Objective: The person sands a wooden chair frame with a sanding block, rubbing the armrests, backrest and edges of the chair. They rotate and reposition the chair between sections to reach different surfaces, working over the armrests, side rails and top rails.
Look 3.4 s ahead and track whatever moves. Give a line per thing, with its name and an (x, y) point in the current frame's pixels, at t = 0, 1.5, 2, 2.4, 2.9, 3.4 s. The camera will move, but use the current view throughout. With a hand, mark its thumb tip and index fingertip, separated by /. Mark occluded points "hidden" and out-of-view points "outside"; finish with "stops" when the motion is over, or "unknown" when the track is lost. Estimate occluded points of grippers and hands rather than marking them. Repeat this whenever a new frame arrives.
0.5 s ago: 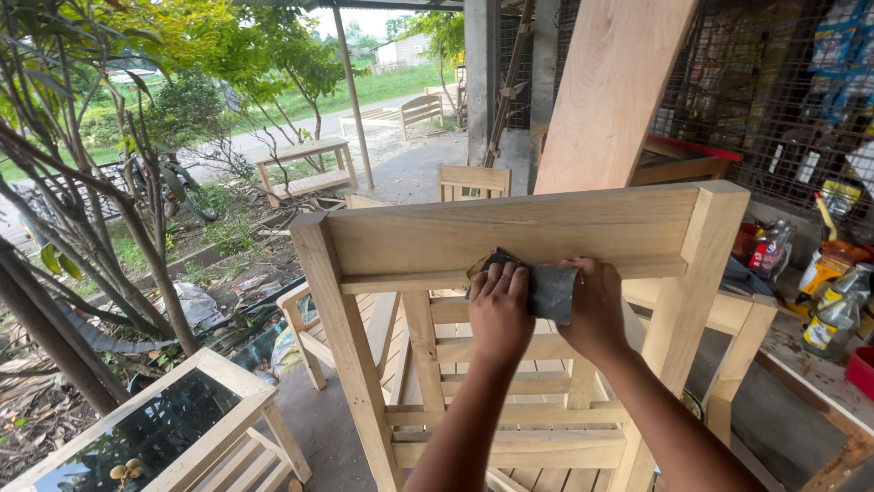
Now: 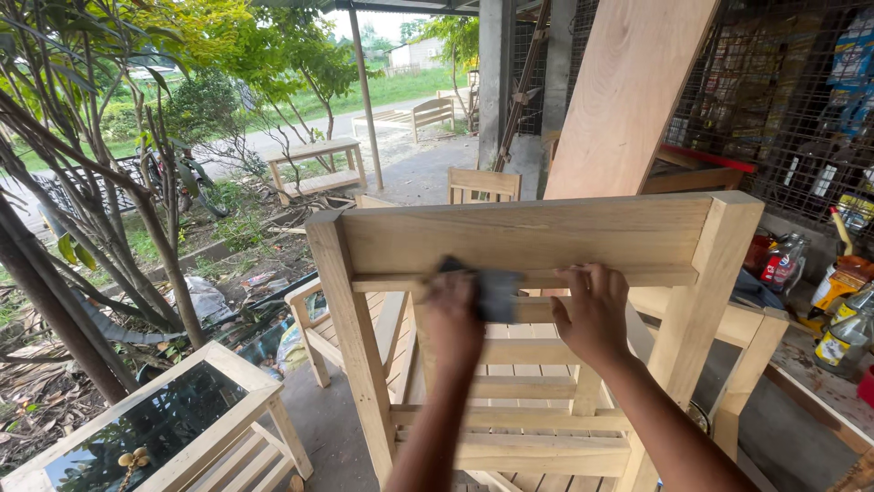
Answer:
dark gray sandpaper: (481, 290) (436, 291) (478, 294) (424, 294) (406, 283) (461, 231)
left hand: (468, 301)/(472, 274) (406, 299)/(412, 271) (437, 304)/(450, 273) (395, 301)/(402, 271) (376, 293)/(387, 264) (454, 262)/(424, 227)
right hand: (560, 299)/(563, 272) (554, 286)/(564, 275) (549, 287)/(563, 274) (551, 285)/(562, 276) (549, 289)/(566, 272) (515, 243)/(535, 193)

